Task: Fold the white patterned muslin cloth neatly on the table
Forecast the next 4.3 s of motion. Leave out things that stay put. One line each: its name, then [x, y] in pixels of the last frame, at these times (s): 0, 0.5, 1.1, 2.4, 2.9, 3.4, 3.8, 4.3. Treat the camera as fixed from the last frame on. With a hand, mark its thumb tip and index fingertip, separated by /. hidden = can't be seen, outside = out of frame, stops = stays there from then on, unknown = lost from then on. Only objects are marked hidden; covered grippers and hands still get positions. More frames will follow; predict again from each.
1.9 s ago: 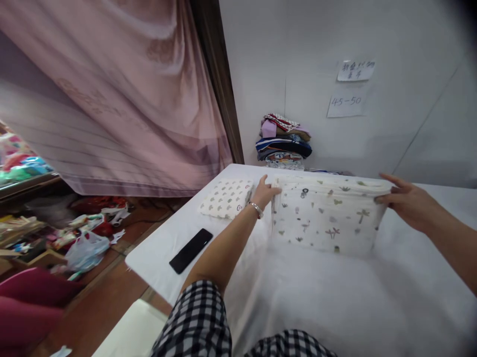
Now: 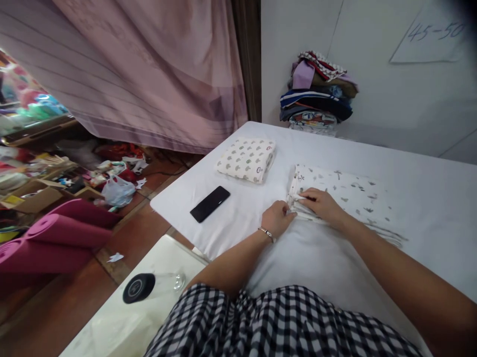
left hand: [295, 214]/[289, 212] [298, 213]/[292, 212] [291, 205]/[289, 211] [293, 211]/[291, 215] [292, 208]/[288, 211] [292, 212]/[289, 214] [287, 211]/[290, 213] [292, 214]/[287, 217]
right hand: [300, 200]/[297, 199] [303, 200]/[299, 200] [303, 204]/[300, 207] [302, 212]/[301, 212] [308, 202]/[308, 204] [303, 208]/[302, 211] [300, 214]/[300, 212] [303, 208]/[306, 209]

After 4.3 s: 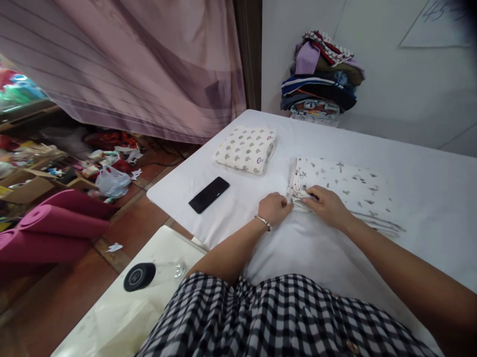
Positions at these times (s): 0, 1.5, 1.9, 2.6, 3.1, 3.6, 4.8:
left hand: [292, 206]/[287, 209] [291, 201]/[288, 193] [295, 205]/[291, 206] [298, 198]/[290, 191] [296, 198]/[289, 188] [299, 197]/[290, 188] [293, 193]/[288, 186]
right hand: [304, 199]/[307, 201] [302, 201]/[302, 196] [305, 197]/[305, 193] [300, 204]/[297, 198] [303, 196]/[300, 199] [299, 209]/[294, 205] [382, 221]/[393, 228]

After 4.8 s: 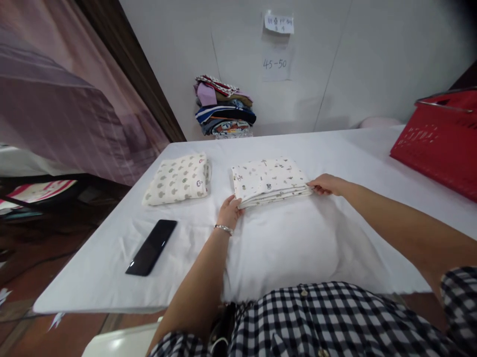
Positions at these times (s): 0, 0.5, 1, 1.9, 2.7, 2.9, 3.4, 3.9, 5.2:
left hand: [241, 198]/[235, 195] [240, 199]/[234, 194] [247, 206]/[241, 195] [255, 203]/[256, 205] [256, 207]/[257, 207] [263, 211]/[263, 202] [262, 205]/[263, 204] [268, 204]/[267, 199] [267, 205]/[264, 207]

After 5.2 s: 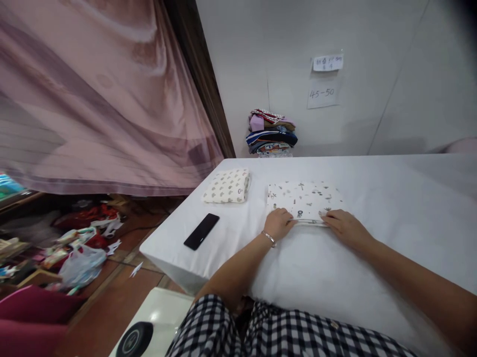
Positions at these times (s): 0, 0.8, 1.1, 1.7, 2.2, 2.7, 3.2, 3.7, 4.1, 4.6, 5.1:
left hand: [295, 219]/[292, 220] [287, 212]/[281, 203] [294, 205]/[284, 198] [292, 191]/[282, 186] [287, 190]/[278, 184] [308, 219]/[305, 207] [315, 223]/[319, 212] [314, 221]/[319, 212] [317, 218]/[318, 213] [320, 217]/[317, 213] [323, 224]/[318, 212]
right hand: [326, 222]/[320, 221] [316, 194]/[315, 190] [321, 201]/[321, 195] [317, 193]/[318, 188] [315, 188]/[317, 183] [357, 210]/[354, 210] [348, 215]/[356, 224] [353, 227]/[349, 210] [353, 224]/[345, 215] [349, 220]/[341, 215] [348, 223]/[340, 214]

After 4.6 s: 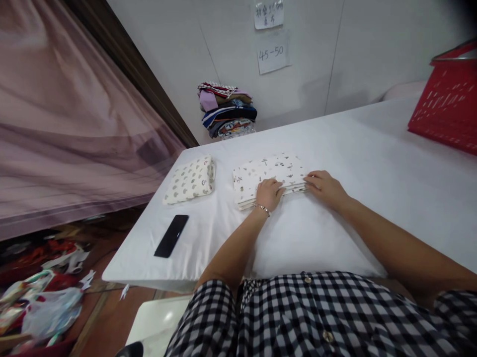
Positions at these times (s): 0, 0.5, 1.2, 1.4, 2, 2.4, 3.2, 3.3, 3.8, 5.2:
left hand: [284, 189]/[282, 185] [288, 194]/[283, 184] [283, 192]/[279, 186] [279, 193]/[277, 187] [270, 192]/[276, 187] [266, 195]/[270, 186] [253, 201]/[262, 190] [253, 202]/[260, 191] [268, 197]/[271, 190] [239, 183]/[233, 182]
right hand: [308, 185]/[302, 181] [307, 187]/[300, 181] [305, 185]/[299, 182] [305, 185]/[299, 183] [305, 184]/[300, 184] [305, 186]/[300, 187] [305, 187]/[300, 188] [306, 186]/[300, 188] [290, 190]/[283, 189] [297, 165]/[300, 161]

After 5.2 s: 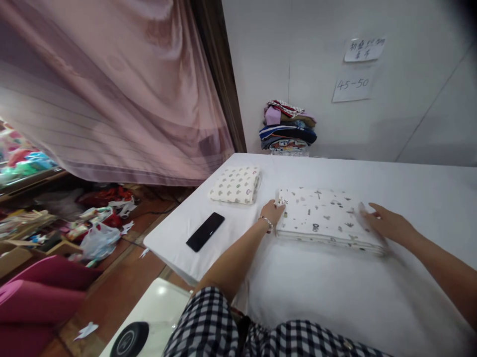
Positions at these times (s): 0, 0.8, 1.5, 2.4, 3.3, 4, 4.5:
white patterned muslin cloth: [323, 216] [348, 219] [355, 217] [354, 216] [353, 216] stops
left hand: [284, 205]/[276, 200] [302, 219]/[296, 212] [299, 205]/[304, 205] [297, 207]/[301, 207] [296, 198]/[299, 199] [290, 200]/[294, 199] [289, 200]/[292, 200]

